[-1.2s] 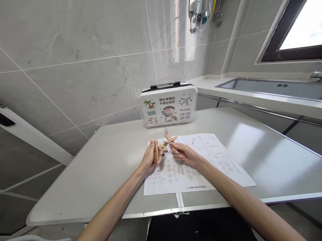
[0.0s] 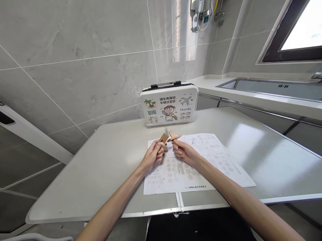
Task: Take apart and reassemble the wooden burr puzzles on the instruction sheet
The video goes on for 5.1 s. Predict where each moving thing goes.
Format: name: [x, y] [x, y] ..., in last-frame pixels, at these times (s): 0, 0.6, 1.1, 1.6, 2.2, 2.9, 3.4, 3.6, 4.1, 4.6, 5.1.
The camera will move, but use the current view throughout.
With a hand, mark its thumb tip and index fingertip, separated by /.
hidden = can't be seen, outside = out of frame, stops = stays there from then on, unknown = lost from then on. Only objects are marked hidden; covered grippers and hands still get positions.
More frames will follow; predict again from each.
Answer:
large wooden cross burr puzzle: [169, 139] [168, 142] [169, 142] [170, 145] [169, 143] [170, 146] [167, 145] [167, 145] [168, 145] [170, 144] [167, 144]
left hand: [162, 143]/[163, 144] [159, 141]/[160, 144] [165, 146]/[164, 144] [165, 147]/[168, 148] [163, 144]/[165, 147] [164, 145]/[164, 146] [161, 144]/[162, 147] [162, 145]/[164, 148] [163, 145]/[164, 149] [166, 150]/[166, 151] [165, 148]/[170, 152]
right hand: [175, 140]/[175, 144] [173, 141]/[174, 145] [172, 144]/[178, 150] [174, 151]/[176, 155] [171, 150]/[172, 157] [170, 156]/[172, 163] [170, 145]/[168, 156] [170, 144]/[169, 155] [172, 144]/[168, 151] [175, 143]/[170, 150] [172, 144]/[172, 150]

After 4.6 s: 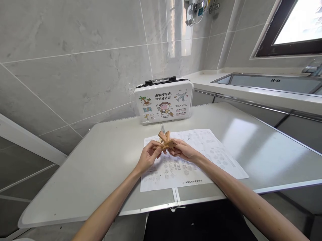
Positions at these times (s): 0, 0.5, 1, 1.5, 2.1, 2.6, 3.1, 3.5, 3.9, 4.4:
left hand: [162, 148]/[161, 149] [161, 146]/[165, 150] [161, 145]/[164, 150] [161, 145]/[165, 149] [161, 144]/[165, 149] [157, 141]/[163, 142] [159, 142]/[161, 149] [160, 143]/[163, 148] [160, 143]/[162, 146] [155, 142]/[158, 144]
right hand: [170, 140]/[166, 148] [167, 141]/[167, 147] [167, 141]/[167, 148] [167, 139]/[166, 146] [167, 140]/[168, 146] [167, 140]/[167, 147] [168, 140]/[172, 148] [167, 142]/[172, 149] stops

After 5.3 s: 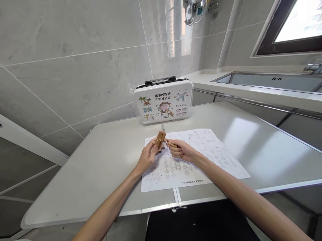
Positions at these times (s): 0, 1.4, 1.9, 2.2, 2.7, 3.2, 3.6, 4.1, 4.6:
left hand: [158, 145]/[163, 143] [161, 146]/[165, 145] [160, 145]/[164, 144] [160, 145]/[165, 144] [161, 144]/[164, 147] [161, 149]/[161, 155] [161, 149]/[163, 153] [160, 146]/[165, 149] [161, 146]/[164, 149]
right hand: [168, 140]/[176, 147] [169, 141]/[174, 148] [169, 140]/[175, 146] [169, 140]/[175, 146] [169, 142]/[171, 150] [169, 148]/[174, 155] stops

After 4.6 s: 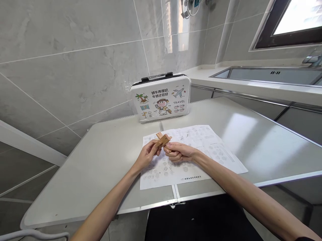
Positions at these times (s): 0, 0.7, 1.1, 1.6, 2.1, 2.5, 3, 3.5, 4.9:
left hand: [158, 144]/[161, 147] [157, 140]/[156, 147] [156, 140]/[156, 142] [164, 147]/[165, 146] [168, 149]/[164, 140] [169, 149]/[161, 134] [166, 147]/[162, 139] [160, 142]/[160, 138] [172, 155]/[162, 137]
right hand: [166, 145]/[171, 153] [168, 135]/[167, 144] [170, 136]/[170, 139] [172, 133]/[171, 134] [172, 135]/[170, 135] [171, 135]/[168, 133] [169, 138]/[166, 136] [174, 129]/[173, 131] [164, 144]/[166, 147]

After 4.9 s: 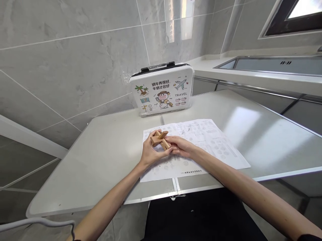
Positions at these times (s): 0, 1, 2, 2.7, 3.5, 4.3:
large wooden cross burr puzzle: [161, 139] [190, 119] [204, 119] stops
left hand: [172, 149]/[162, 131] [160, 142]/[151, 129] [155, 146]/[150, 135] [155, 141]/[151, 128] [157, 141]/[153, 130] [158, 140]/[153, 129]
right hand: [164, 137]/[166, 141] [186, 117]/[188, 122] [162, 145]/[156, 134] [160, 141]/[156, 135] [160, 138]/[159, 134] [167, 129]/[166, 126]

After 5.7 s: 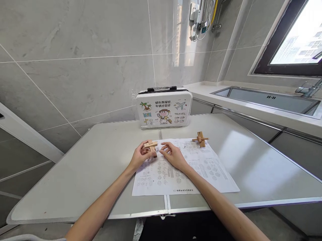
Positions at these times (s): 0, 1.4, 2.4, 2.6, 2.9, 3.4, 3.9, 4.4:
small wooden block burr puzzle: [151, 148] [154, 149] [154, 152] [155, 152] [169, 139] [189, 140] stops
left hand: [155, 152]/[151, 141] [158, 156]/[154, 143] [159, 161]/[157, 145] [158, 162]/[158, 144] [156, 154]/[155, 144] [156, 153]/[157, 149] [157, 153]/[158, 153] [157, 153]/[158, 153]
right hand: [160, 151]/[160, 146] [162, 151]/[159, 148] [160, 150]/[159, 154] [159, 150]/[163, 157] [172, 139]/[173, 144] [187, 135]/[186, 141] [160, 157]/[160, 160] [160, 156]/[161, 160]

